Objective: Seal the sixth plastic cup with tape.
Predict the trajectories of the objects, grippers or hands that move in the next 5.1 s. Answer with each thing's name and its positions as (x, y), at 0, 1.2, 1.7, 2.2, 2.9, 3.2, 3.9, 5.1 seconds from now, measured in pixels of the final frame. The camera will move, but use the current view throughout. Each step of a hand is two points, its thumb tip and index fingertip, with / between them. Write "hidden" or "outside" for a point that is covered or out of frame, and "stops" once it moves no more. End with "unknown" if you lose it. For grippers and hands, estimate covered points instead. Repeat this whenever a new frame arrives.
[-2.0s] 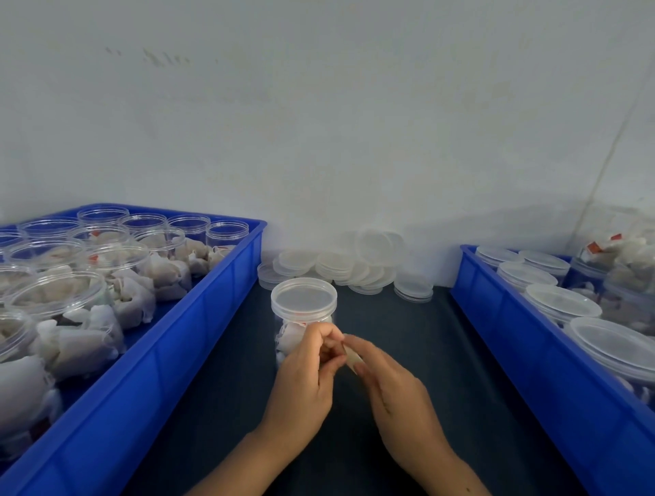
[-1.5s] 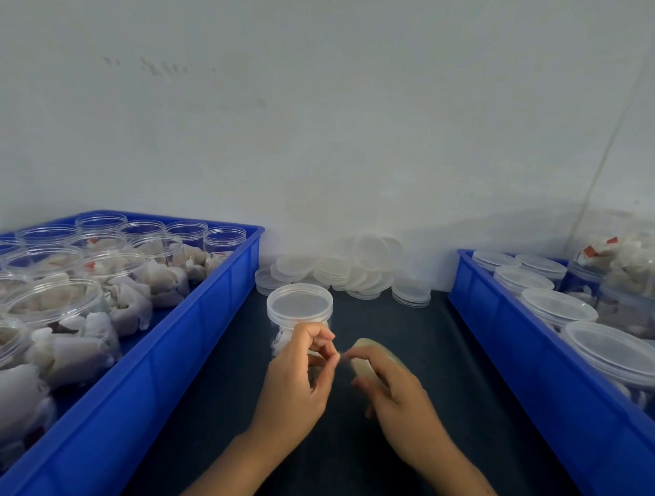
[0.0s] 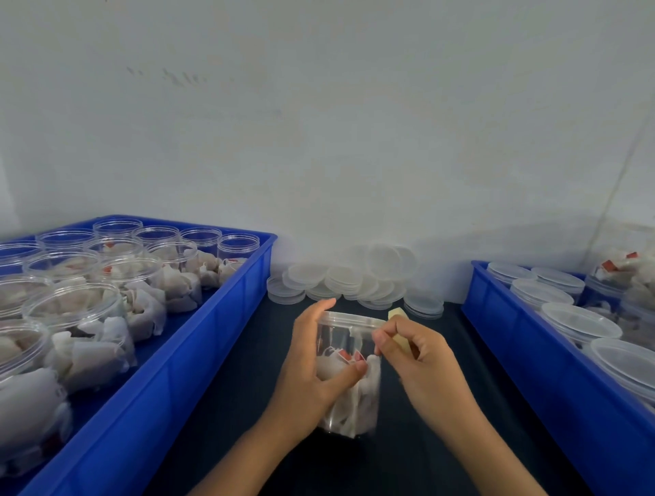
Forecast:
clear lidded plastic cup of tea bags: (348, 374) (346, 379) (344, 381) (332, 381) (332, 373) (324, 376) (313, 380) (318, 370)
roll of clear yellowish tape: (403, 337) (400, 331) (409, 331) hidden hidden hidden hidden (364, 368)
left hand: (373, 366)/(340, 297) (344, 329)/(339, 310) (366, 346)/(337, 321) (356, 351)/(326, 319) (323, 321)/(310, 300) (356, 331)/(303, 290) (330, 336)/(324, 316) (335, 325)/(317, 328)
right hand: (372, 330)/(378, 357) (364, 327)/(366, 349) (371, 330)/(371, 338) (377, 326)/(363, 291) (368, 321)/(353, 305) (353, 335)/(340, 310) (360, 334)/(360, 336) (349, 329)/(345, 317)

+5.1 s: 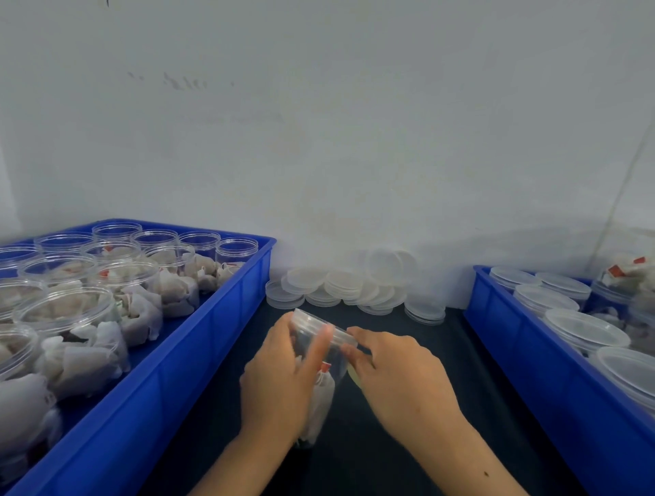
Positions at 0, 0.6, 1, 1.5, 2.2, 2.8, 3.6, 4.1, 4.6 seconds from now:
clear lidded plastic cup of tea bags: (312, 378) (304, 374) (321, 385) (325, 393) (319, 387) (309, 385) (308, 386) (308, 390) (315, 382)
roll of clear yellowish tape: (360, 376) (387, 412) hidden hidden hidden (373, 360) (370, 364) stops
left hand: (329, 332)/(313, 334) (340, 344)/(300, 310) (348, 343)/(318, 321) (335, 350)/(326, 331) (351, 349)/(314, 326) (333, 351)/(319, 328) (326, 348)/(323, 334) (330, 349)/(320, 330) (294, 321)/(301, 311)
right hand: (344, 336)/(341, 323) (344, 355)/(363, 327) (365, 336)/(373, 302) (365, 336)/(352, 309) (357, 336)/(344, 308) (361, 338)/(358, 327) (366, 327)/(355, 304) (354, 334)/(344, 310) (353, 328)/(343, 311)

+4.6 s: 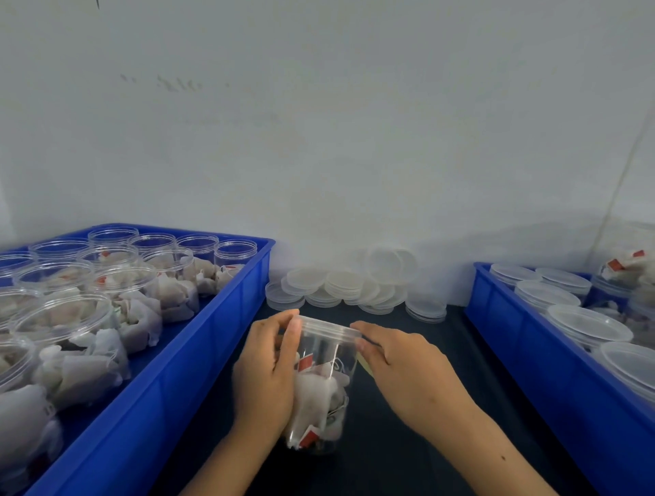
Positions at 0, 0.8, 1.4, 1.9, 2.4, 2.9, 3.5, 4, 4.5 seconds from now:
clear lidded plastic cup of tea bags: (319, 386) (311, 385) (311, 392) (317, 392) (312, 386) (301, 387) (305, 391) (310, 383) (301, 382)
roll of clear yellowish tape: (370, 369) (408, 411) (382, 371) (379, 366) (376, 362) (372, 357) hidden hidden (366, 370)
left hand: (297, 324)/(303, 313) (346, 342)/(310, 323) (329, 352)/(322, 338) (333, 348)/(321, 333) (343, 345)/(309, 318) (316, 348)/(308, 319) (319, 363)/(315, 317) (314, 323)/(309, 312) (335, 361)/(305, 314)
right hand: (356, 330)/(345, 312) (346, 348)/(358, 315) (358, 341)/(356, 316) (358, 339)/(344, 311) (348, 340)/(340, 300) (345, 343)/(364, 357) (344, 341)/(341, 311) (349, 336)/(342, 310) (357, 356)/(370, 387)

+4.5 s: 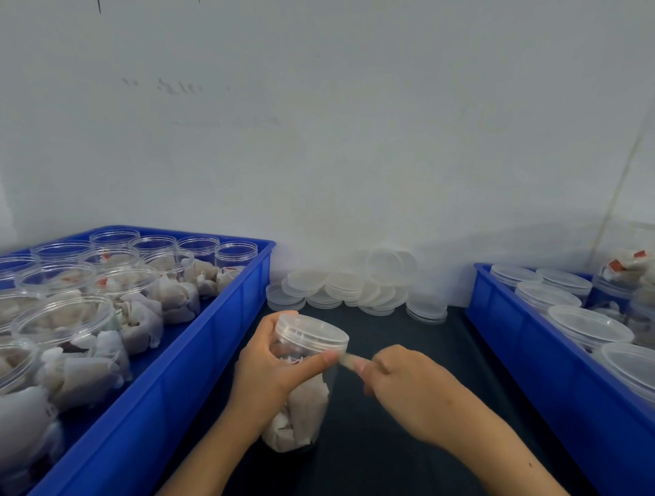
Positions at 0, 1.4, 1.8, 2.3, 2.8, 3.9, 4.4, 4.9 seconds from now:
clear lidded plastic cup of tea bags: (302, 384) (324, 385) (331, 372) (326, 376) (334, 395) (343, 399) stops
roll of clear yellowish tape: (366, 371) (408, 396) (403, 391) (390, 362) (408, 371) (427, 382) (405, 384) (400, 383)
left hand: (335, 362)/(306, 316) (339, 358)/(321, 303) (387, 390)/(304, 283) (369, 357)/(319, 306) (390, 365)/(347, 326) (388, 358)/(337, 319) (382, 354)/(334, 318) (380, 354)/(334, 319)
right hand: (357, 357)/(371, 389) (365, 345)/(375, 376) (364, 349)/(375, 383) (362, 341)/(379, 368) (404, 369)/(405, 389) (397, 353)/(396, 380) (371, 378)/(374, 373) (386, 345)/(365, 319)

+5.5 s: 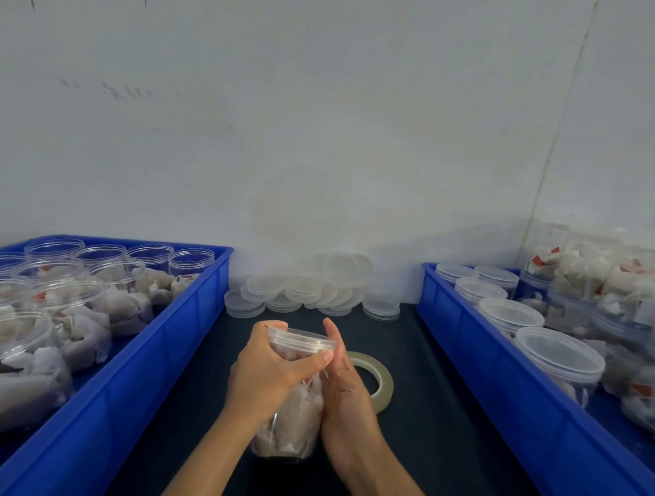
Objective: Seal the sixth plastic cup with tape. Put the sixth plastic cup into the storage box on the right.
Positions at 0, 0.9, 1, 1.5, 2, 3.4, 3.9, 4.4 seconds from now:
clear lidded plastic cup of tea bags: (293, 395) (379, 298) (411, 266) (537, 244) (535, 289) (519, 312) (518, 300) (518, 300)
left hand: (330, 354)/(287, 319) (388, 250)/(344, 260) (425, 219)/(378, 233) (565, 236)/(515, 223) (552, 281)/(522, 273) (508, 290)/(490, 295) (396, 307)/(388, 320) (226, 284)/(236, 290)
right hand: (332, 342)/(318, 319) (394, 245)/(387, 225) (419, 216)/(414, 196) (540, 218)/(541, 197) (543, 271)/(541, 250) (515, 302)/(522, 314) (402, 294)/(400, 307) (256, 303)/(243, 298)

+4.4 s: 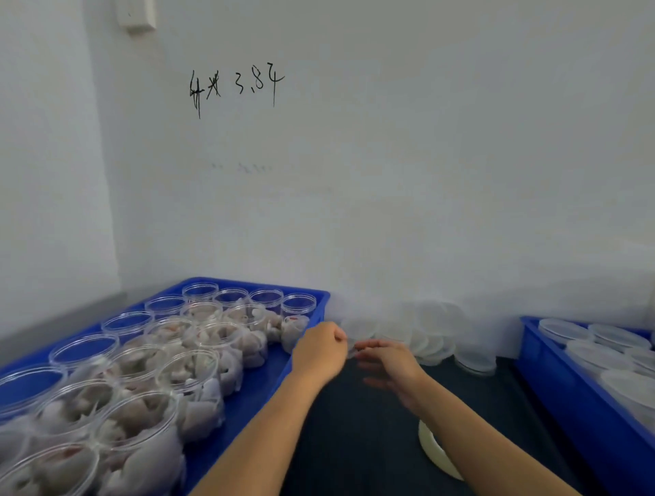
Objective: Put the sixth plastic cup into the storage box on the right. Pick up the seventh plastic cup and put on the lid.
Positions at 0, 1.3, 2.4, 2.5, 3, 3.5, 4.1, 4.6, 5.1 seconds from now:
clear plastic cup of tea bags: (297, 321) (298, 294) (398, 386) (398, 386) (396, 382) (397, 383) (400, 384) (411, 398) (404, 395)
translucent round plastic lid: (476, 358) (476, 358) (476, 358) (476, 358) (477, 355) (476, 356) (467, 347) (442, 370) (425, 366)
left hand: (339, 336)/(346, 341) (295, 280)/(297, 284) (423, 432)/(378, 371) (423, 430)/(381, 370) (420, 421)/(379, 361) (421, 423)/(378, 360) (421, 426)/(382, 361) (423, 449)/(391, 367) (421, 442)/(380, 360)
right hand: (364, 355)/(353, 350) (306, 291)/(305, 274) (385, 397)/(414, 367) (388, 397)/(414, 365) (483, 369)/(481, 356) (484, 364)/(484, 364) (475, 360)/(477, 361) (447, 368)/(430, 365) (420, 353)/(412, 340)

